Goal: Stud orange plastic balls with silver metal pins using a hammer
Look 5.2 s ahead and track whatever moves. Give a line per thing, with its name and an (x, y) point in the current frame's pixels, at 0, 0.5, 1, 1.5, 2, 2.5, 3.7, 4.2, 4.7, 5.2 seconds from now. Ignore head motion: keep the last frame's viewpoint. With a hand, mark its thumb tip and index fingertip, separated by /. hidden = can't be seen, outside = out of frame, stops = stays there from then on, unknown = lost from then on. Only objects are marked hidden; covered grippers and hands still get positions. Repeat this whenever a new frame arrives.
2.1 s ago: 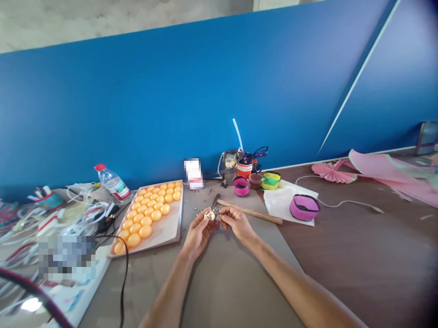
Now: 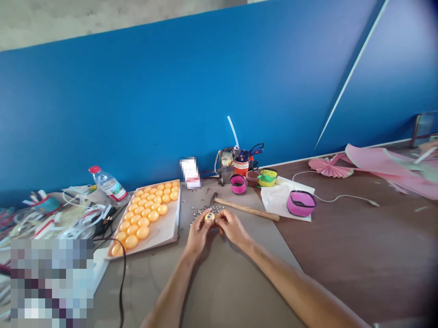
orange ball studded with silver pins: (209, 219) (204, 214) (205, 215) (207, 216) (208, 217) (209, 217) (210, 218) (210, 217) (204, 214) (195, 212)
left hand: (210, 221)/(211, 212) (203, 215)/(206, 208) (203, 216)/(205, 208) (206, 219)/(207, 208) (207, 218)/(208, 209) (208, 219)/(209, 210) (211, 221)/(210, 211) (211, 221)/(211, 210) (205, 219)/(205, 209) (191, 212)/(197, 212)
right hand: (216, 219)/(218, 222) (216, 228)/(213, 221) (222, 220)/(217, 222) (219, 219)/(218, 218) (219, 216)/(217, 216) (218, 218)/(216, 218) (216, 221)/(218, 222) (215, 218)/(219, 218) (240, 209)/(239, 202) (236, 203)/(233, 201)

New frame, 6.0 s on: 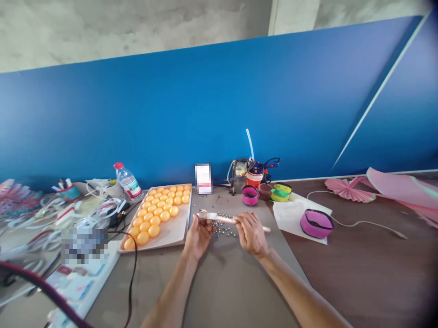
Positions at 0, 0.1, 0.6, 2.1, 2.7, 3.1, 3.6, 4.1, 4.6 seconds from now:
hammer with wooden handle: (233, 221) (235, 222) (241, 218) (238, 220) (241, 220) (242, 221) (237, 223) (255, 215) (258, 220)
left hand: (198, 214)/(205, 218) (200, 215)/(206, 219) (204, 217)/(205, 214) (195, 214)/(202, 218) (207, 219)/(202, 207) (206, 217)/(205, 211) stops
right hand: (237, 224)/(232, 221) (236, 224)/(232, 222) (242, 219)/(237, 218) (239, 222)/(234, 219) (242, 220)/(237, 217) (241, 221)/(236, 219) (239, 221)/(234, 221) (251, 213)/(250, 211) (249, 218)/(245, 213)

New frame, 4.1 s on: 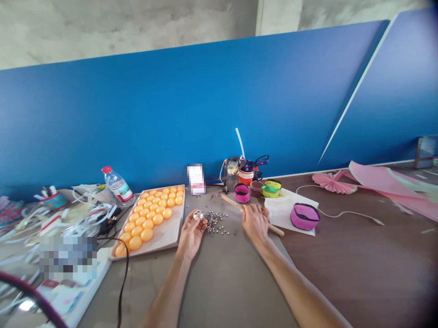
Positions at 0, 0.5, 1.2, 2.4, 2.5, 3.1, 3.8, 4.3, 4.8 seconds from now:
orange ball studded with silver pins: (198, 216) (201, 217) (204, 217) (213, 220) (214, 220) (215, 225) stops
left hand: (200, 218)/(197, 211) (201, 218)/(200, 211) (202, 220)/(202, 210) (213, 224)/(211, 215) (214, 225)/(212, 215) (218, 231)/(214, 219) (218, 230)/(216, 220) (219, 231)/(217, 221) (219, 232)/(219, 222)
right hand: (244, 210)/(243, 209) (242, 216)/(238, 211) (239, 228)/(234, 229) (225, 222)/(225, 222) (225, 223)/(224, 222) (222, 225)/(220, 227) stops

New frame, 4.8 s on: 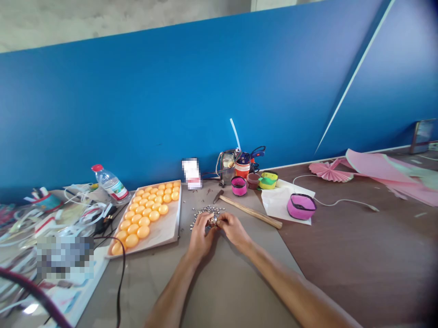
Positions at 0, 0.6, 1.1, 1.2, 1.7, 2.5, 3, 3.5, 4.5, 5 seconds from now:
left hand: (215, 226)/(215, 217) (210, 219)/(207, 211) (209, 219)/(207, 212) (209, 219)/(207, 212) (210, 219)/(207, 211) (216, 223)/(212, 214) (217, 223)/(213, 215) (218, 225)/(214, 217) (209, 219)/(207, 211) (208, 219)/(206, 211)
right hand: (217, 222)/(218, 224) (226, 221)/(221, 217) (224, 224)/(220, 225) (223, 226)/(220, 226) (225, 215)/(225, 217) (221, 218)/(219, 219) stops

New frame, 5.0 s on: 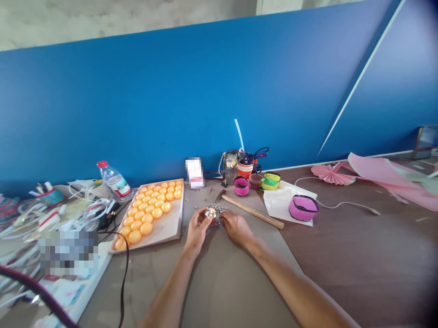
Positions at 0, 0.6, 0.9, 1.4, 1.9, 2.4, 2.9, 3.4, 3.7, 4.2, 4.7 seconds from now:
orange ball studded with silver pins: (210, 213) (210, 212) (210, 213) (212, 214) (216, 217) (218, 217) (217, 217) (217, 218) (214, 215) (209, 212) (207, 211)
left hand: (211, 217)/(209, 210) (210, 216)/(209, 209) (211, 216)/(209, 209) (212, 218)/(211, 210) (217, 221)/(215, 212) (219, 223)/(216, 213) (219, 222)/(215, 214) (218, 221)/(215, 214) (213, 219)/(211, 211) (208, 216)/(208, 210) (204, 213)/(207, 209)
right hand: (224, 219)/(220, 221) (231, 221)/(226, 222) (226, 226)/(223, 229) (227, 212)/(228, 214) (225, 215)/(225, 216) (224, 218)/(224, 220) (224, 217)/(223, 220) (231, 207)/(231, 213) (232, 214)/(228, 212) (233, 225)/(227, 225) (234, 225)/(228, 228)

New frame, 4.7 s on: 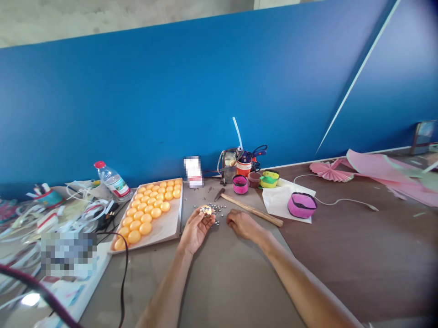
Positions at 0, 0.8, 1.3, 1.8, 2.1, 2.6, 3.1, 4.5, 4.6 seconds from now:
orange ball studded with silver pins: (206, 210) (207, 211) (207, 212) (211, 214) (211, 214) (214, 215) (209, 214) (205, 211) (206, 211)
left hand: (203, 213)/(206, 208) (204, 213)/(205, 204) (208, 215)/(207, 206) (214, 219)/(212, 207) (215, 219)/(212, 208) (218, 221)/(215, 209) (209, 215)/(209, 207) (204, 212)/(205, 205) (205, 213)/(205, 205)
right hand: (233, 223)/(227, 226) (225, 215)/(221, 216) (220, 217)/(220, 217) (218, 216)/(217, 217) (217, 217)/(218, 218) (216, 218)/(221, 218) (226, 214)/(224, 214) (224, 218)/(217, 218) (224, 217)/(218, 217)

